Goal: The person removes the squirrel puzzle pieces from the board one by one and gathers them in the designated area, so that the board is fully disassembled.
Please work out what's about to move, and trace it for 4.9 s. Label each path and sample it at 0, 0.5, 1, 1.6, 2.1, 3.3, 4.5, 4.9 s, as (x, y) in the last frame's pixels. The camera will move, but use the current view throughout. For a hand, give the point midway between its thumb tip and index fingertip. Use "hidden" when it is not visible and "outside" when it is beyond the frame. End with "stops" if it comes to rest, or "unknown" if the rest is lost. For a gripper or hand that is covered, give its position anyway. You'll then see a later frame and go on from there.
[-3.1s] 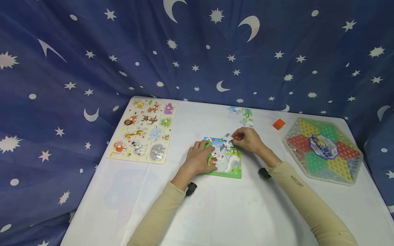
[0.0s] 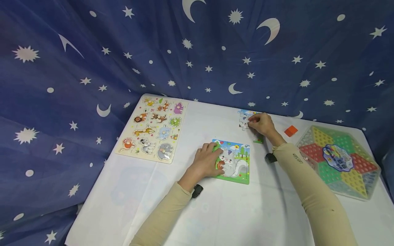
white squirrel body puzzle piece: (229, 172) (229, 172) (229, 172) (229, 172) (229, 172) (230, 170) (239, 151) (242, 142)
right hand: (248, 123) (249, 122) (242, 129) (233, 159) (230, 169) (228, 172) (237, 152) (242, 144)

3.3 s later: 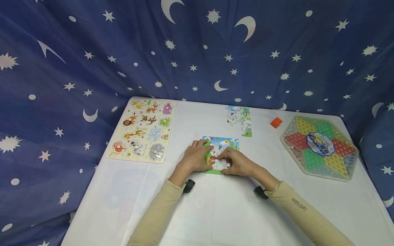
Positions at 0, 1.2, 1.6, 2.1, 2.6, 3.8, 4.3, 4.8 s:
white squirrel body puzzle piece: (220, 164) (227, 146) (230, 137) (232, 131) stops
right hand: (218, 166) (226, 147) (230, 139) (232, 133) (233, 131) (225, 137) (215, 148) (213, 150)

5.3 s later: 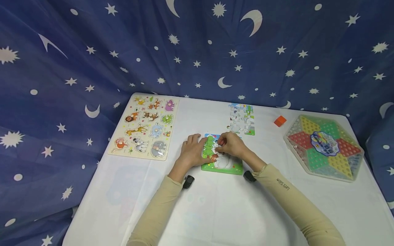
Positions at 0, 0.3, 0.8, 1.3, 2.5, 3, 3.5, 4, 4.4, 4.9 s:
treetop and sky corner puzzle piece: (211, 141) (211, 141) (212, 140) (216, 134) (224, 111) (224, 106) stops
right hand: (216, 148) (216, 147) (217, 144) (221, 138) (227, 115) (228, 109) stops

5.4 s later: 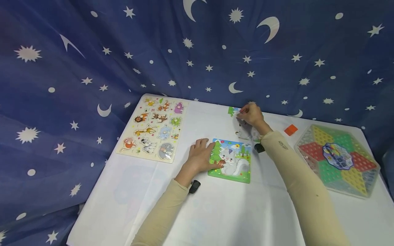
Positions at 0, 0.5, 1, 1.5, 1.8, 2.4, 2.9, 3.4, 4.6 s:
green tree and acorn edge puzzle piece: (216, 156) (216, 156) (216, 156) (216, 156) (216, 156) (216, 156) (218, 156) (222, 151) (232, 134)
right hand: (239, 114) (230, 128) (230, 139) (229, 149) (228, 156) (228, 159) (228, 159) (232, 154) (238, 137)

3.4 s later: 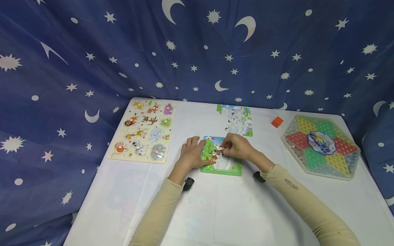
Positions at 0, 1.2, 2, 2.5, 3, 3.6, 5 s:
green tree and acorn edge puzzle piece: (212, 148) (221, 132) (220, 122) (221, 119) stops
right hand: (222, 150) (226, 134) (226, 124) (226, 120) (226, 119) (226, 120) (216, 151)

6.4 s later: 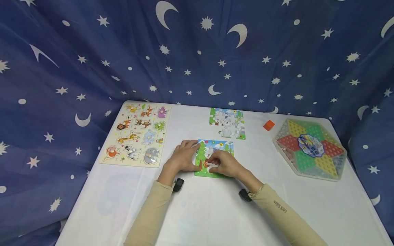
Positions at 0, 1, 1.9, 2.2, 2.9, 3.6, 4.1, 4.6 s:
tree trunk and acorn corner puzzle piece: (203, 166) (204, 164) (209, 154) (210, 148) (213, 136) (213, 130) stops
right hand: (208, 167) (209, 165) (214, 152) (215, 148) (218, 135) (218, 130) stops

